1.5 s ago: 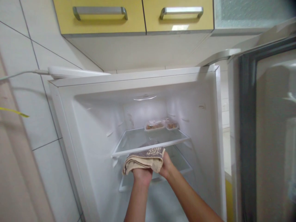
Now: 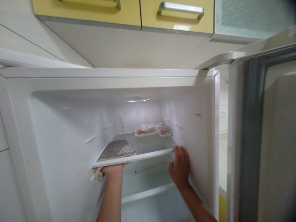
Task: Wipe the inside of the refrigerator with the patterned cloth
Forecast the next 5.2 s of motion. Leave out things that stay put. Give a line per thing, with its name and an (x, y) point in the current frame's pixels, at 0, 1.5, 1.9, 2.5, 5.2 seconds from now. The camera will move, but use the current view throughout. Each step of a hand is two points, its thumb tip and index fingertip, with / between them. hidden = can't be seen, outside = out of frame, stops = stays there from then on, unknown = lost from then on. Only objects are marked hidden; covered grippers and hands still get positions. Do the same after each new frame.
brown and cream patterned cloth: (114, 154) (93, 206) (131, 139) (148, 148) (121, 153)
left hand: (99, 151)/(110, 140) (77, 218)/(87, 187) (139, 147)/(134, 138) (176, 162)/(170, 141) (134, 160)/(135, 149)

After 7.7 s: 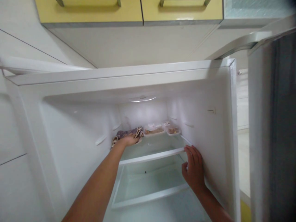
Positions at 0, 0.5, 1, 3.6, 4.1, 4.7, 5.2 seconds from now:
brown and cream patterned cloth: hidden hidden hidden (127, 148) (156, 148) (156, 151) (125, 160)

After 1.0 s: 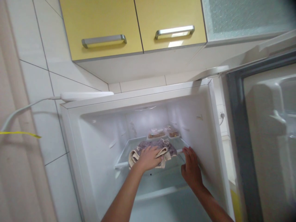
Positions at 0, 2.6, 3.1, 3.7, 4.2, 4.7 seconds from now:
brown and cream patterned cloth: hidden (134, 150) (158, 150) (158, 152) (133, 160) (128, 133)
right hand: (187, 164)/(183, 149) (188, 162)/(181, 150) (188, 163)/(181, 150) (190, 164)/(183, 151) (190, 164)/(182, 151) (190, 163)/(181, 158)

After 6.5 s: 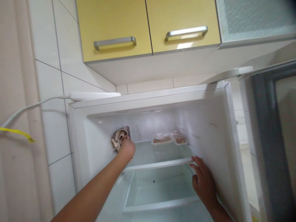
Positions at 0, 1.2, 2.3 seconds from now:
brown and cream patterned cloth: (121, 138) (127, 126) (109, 153)
left hand: (133, 150)/(132, 149) (134, 132)/(134, 132) (120, 160)/(125, 151)
right hand: (198, 174)/(189, 167) (196, 174)/(189, 170) (197, 176)/(191, 175)

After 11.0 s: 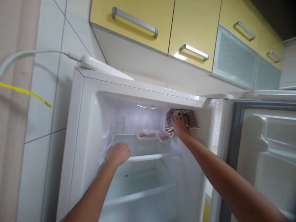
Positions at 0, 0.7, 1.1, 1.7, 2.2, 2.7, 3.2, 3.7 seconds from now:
brown and cream patterned cloth: (181, 120) (168, 124) (179, 130) (178, 129) (176, 124) (193, 151) (194, 149) (183, 160)
right hand: (175, 124)/(172, 119) (164, 128)/(163, 126) (176, 135)/(173, 131) (171, 136)/(171, 130) (166, 128)/(168, 122) (192, 159)/(185, 144) (192, 157)/(186, 143) (181, 167)/(177, 152)

